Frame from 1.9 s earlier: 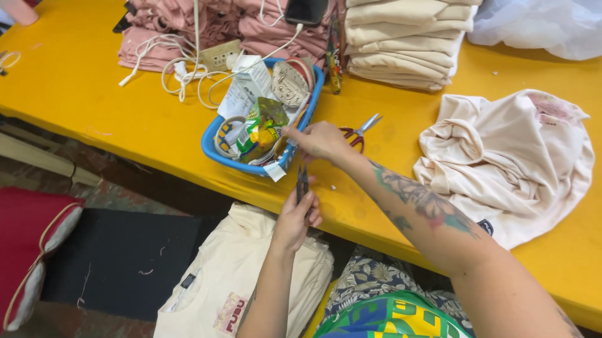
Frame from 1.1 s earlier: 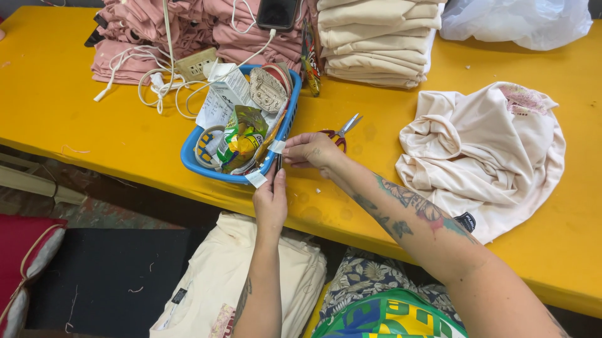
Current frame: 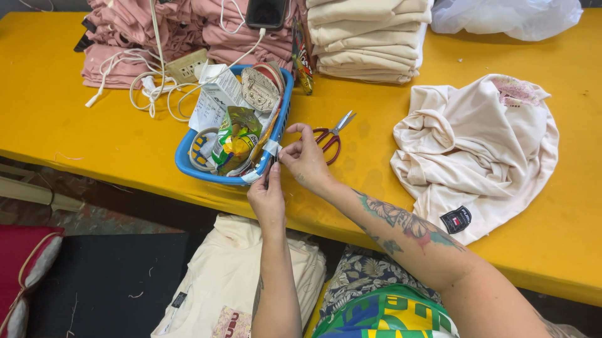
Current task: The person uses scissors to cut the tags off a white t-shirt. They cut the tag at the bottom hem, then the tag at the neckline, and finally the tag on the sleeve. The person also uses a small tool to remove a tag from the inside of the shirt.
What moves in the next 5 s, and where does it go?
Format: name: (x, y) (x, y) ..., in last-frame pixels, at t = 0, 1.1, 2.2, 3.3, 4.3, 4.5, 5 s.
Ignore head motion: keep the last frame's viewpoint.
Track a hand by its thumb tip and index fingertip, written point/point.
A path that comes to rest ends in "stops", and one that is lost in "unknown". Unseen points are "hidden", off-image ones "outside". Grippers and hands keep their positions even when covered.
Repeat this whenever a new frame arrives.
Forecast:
cream FUBU t-shirt: (476, 155) (476, 155) (480, 169) (486, 171) (484, 174) (479, 175) (452, 169)
black thread snips: (269, 171) (291, 158) (287, 181) stops
small piece of white tape: (279, 151) (314, 158) hidden (447, 132) (453, 141) hidden hidden
left hand: (273, 161)/(271, 158) (297, 159)/(289, 148) (397, 151)/(401, 129) (448, 133)/(444, 134) (447, 142)/(451, 138) (448, 158)/(447, 157) (329, 110)/(331, 109)
right hand: (280, 157)/(286, 131) (317, 165)/(322, 139) (441, 165)/(432, 142) (453, 135)/(444, 134) (460, 141)/(457, 139) (479, 128)/(500, 112) (545, 158)/(561, 144)

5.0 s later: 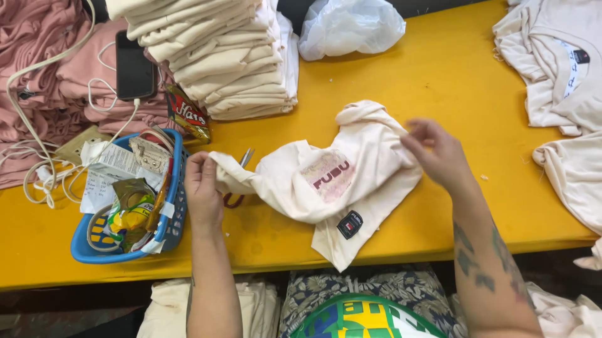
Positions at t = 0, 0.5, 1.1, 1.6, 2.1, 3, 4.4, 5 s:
cream FUBU t-shirt: (334, 178) (342, 75) (365, 202) (365, 203) (364, 208) (366, 190) stops
black thread snips: (202, 231) (202, 231) (202, 231) (202, 231) (202, 231) (202, 231) (328, 217) (363, 214)
left hand: (208, 160)/(211, 158) (94, 70)/(89, 60) (320, 158)/(324, 149) (381, 164)/(378, 147) (363, 157)/(371, 147) (367, 197)/(366, 195) (322, 221)/(326, 200) (352, 219)/(362, 203)
right hand: (396, 151)/(406, 135) (597, 1)/(576, 26) (395, 153)/(415, 132) (414, 154)/(407, 156) (404, 175)/(394, 176) (383, 199)/(376, 187) (363, 216)/(364, 207) (364, 216)/(362, 209)

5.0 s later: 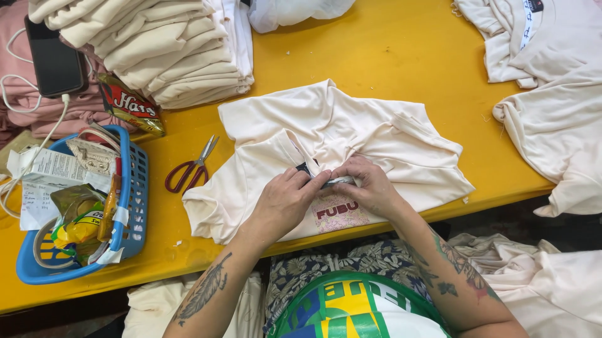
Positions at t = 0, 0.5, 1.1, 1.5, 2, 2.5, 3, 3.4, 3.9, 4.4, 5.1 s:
black thread snips: (328, 183) (329, 182) (331, 190) (313, 181) (324, 185) (325, 184) (325, 186) (317, 178) (323, 183) (319, 185) (326, 185)
left hand: (320, 190)/(328, 172) (320, 188)/(326, 174) (332, 188)/(336, 178) (326, 192)/(319, 170) (318, 189)/(325, 175) (319, 189)/(326, 176) (319, 193)/(327, 177) (320, 186)/(323, 169) (334, 189)/(336, 183) (315, 188)/(318, 175) (322, 189)/(324, 177)

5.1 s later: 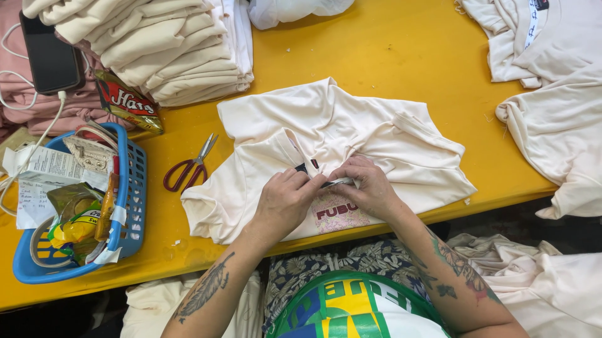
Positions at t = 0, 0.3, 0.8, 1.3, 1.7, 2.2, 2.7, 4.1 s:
black thread snips: (326, 184) (325, 184) (304, 171) (312, 160) (317, 175) (332, 195) (301, 163) (256, 159)
left hand: (322, 188)/(324, 175) (322, 189)/(323, 176) (317, 177)/(312, 156) (311, 166)/(317, 155) (320, 188)/(324, 159) (329, 202)/(332, 187) (310, 171)/(311, 153) (247, 174)/(236, 154)
right hand: (330, 186)/(328, 179) (330, 185)/(328, 179) (342, 183)/(351, 151) (374, 165)/(368, 168) (349, 184)/(344, 186) (346, 191)/(340, 194) (345, 202)/(342, 197) (392, 143)/(384, 149)

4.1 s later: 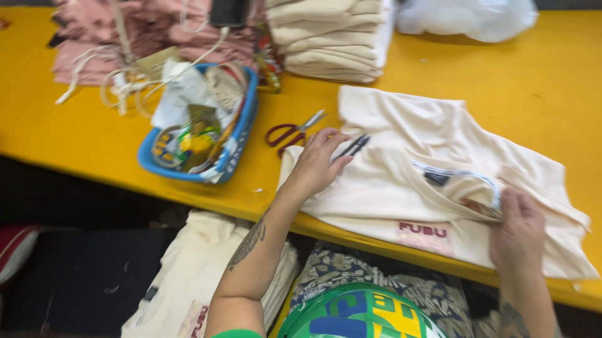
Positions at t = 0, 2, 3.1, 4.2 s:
cream FUBU t-shirt: (433, 183) (410, 167) (436, 176) (453, 177)
black thread snips: (352, 148) (351, 153) (351, 153) (304, 125)
left hand: (348, 158)/(346, 136) (189, 136)/(195, 136) (332, 273)/(334, 273) (299, 132)/(299, 121)
right hand: (508, 189)/(494, 191) (491, 120)/(491, 137) (548, 114)/(547, 121) (334, 171)/(343, 167)

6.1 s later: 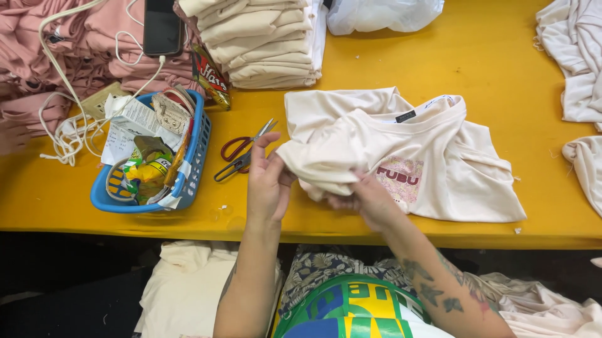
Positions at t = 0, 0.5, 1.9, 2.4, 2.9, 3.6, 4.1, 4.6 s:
cream FUBU t-shirt: (400, 155) (402, 155) (384, 170) (386, 169) (384, 169) (375, 174) (367, 134) (368, 137)
left hand: (285, 154)/(276, 140) (297, 166)/(292, 157) (346, 177)/(351, 166) (347, 148)/(351, 144) (366, 161)/(367, 159) (389, 243)/(385, 190) (294, 142)/(302, 128) (348, 147)/(349, 129)
right hand: (341, 178)/(330, 175) (371, 147)/(351, 144) (389, 119)/(397, 100) (400, 152)/(395, 123) (394, 159)/(393, 133) (442, 176)/(453, 161) (385, 190)/(381, 179) (360, 117)/(360, 115)

